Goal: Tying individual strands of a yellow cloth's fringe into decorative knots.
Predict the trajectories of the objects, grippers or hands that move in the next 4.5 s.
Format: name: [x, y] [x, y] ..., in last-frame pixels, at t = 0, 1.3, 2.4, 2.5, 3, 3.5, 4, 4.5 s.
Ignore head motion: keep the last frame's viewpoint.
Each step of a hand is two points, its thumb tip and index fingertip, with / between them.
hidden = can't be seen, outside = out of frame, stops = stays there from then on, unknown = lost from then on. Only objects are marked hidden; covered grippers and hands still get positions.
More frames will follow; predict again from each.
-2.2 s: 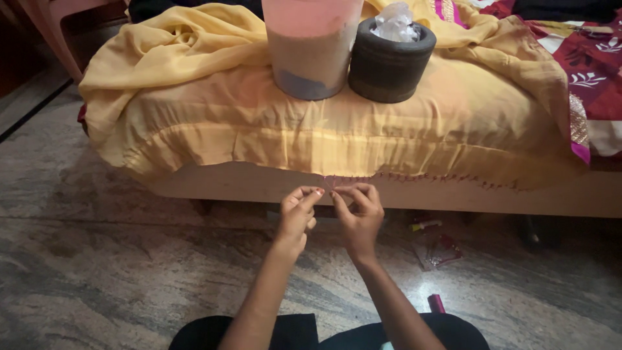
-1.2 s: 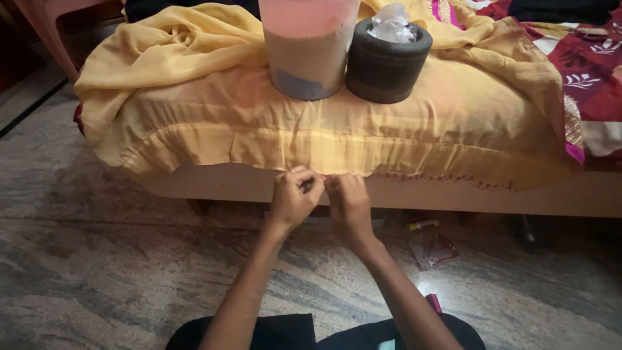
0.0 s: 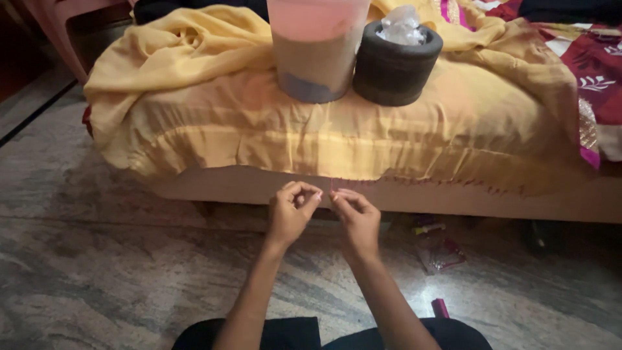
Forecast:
left hand: [320, 192]/[317, 188] [332, 325]/[329, 317] outside outside [319, 192]/[316, 197] [324, 192]/[322, 189] [317, 192]/[317, 192] [323, 191]/[323, 192]
right hand: [338, 195]/[337, 193] [345, 184]/[341, 186] [338, 190]/[336, 192] [336, 191]/[333, 192] [333, 196]/[330, 194] stops

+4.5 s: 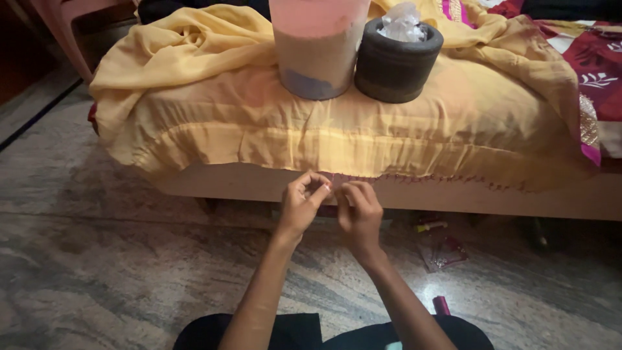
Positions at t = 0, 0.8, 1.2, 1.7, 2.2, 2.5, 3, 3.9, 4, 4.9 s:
pink fringe thread strand: [332, 184] [333, 182] [333, 182] [332, 180] [335, 177] [338, 175] [330, 173] [342, 175] stops
left hand: [329, 185]/[329, 186] [323, 184]/[325, 184] [321, 184]/[324, 183] [318, 182]/[321, 182] [330, 179]/[332, 179] [332, 181]/[335, 175] [321, 179]/[320, 176] [333, 178]/[338, 171] [334, 180]/[340, 172] [333, 179]/[335, 175]
right hand: [340, 192]/[342, 189] [346, 185]/[344, 181] [345, 185]/[342, 182] [345, 181]/[340, 180] [341, 185]/[340, 181] [339, 184]/[343, 177] [337, 179]/[342, 167] [345, 185]/[346, 181] stops

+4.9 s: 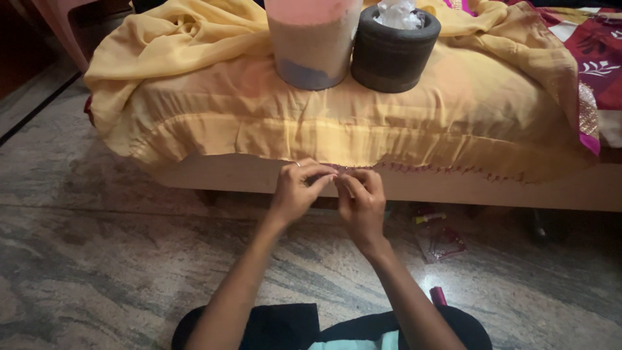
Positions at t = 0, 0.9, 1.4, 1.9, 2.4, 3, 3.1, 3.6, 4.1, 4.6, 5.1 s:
left hand: [330, 175]/[332, 170] [328, 168]/[326, 163] [324, 166]/[324, 160] [323, 180]/[321, 177] [316, 178]/[312, 177] [327, 171]/[327, 173] [327, 170]/[325, 174] [329, 174]/[331, 175] [323, 174]/[324, 172] stops
right hand: [337, 180]/[340, 177] [338, 169]/[336, 163] [342, 172]/[342, 167] [340, 178]/[338, 176] [347, 172]/[341, 174] [333, 178]/[340, 165] [333, 177]/[335, 171] [334, 176]/[336, 170] stops

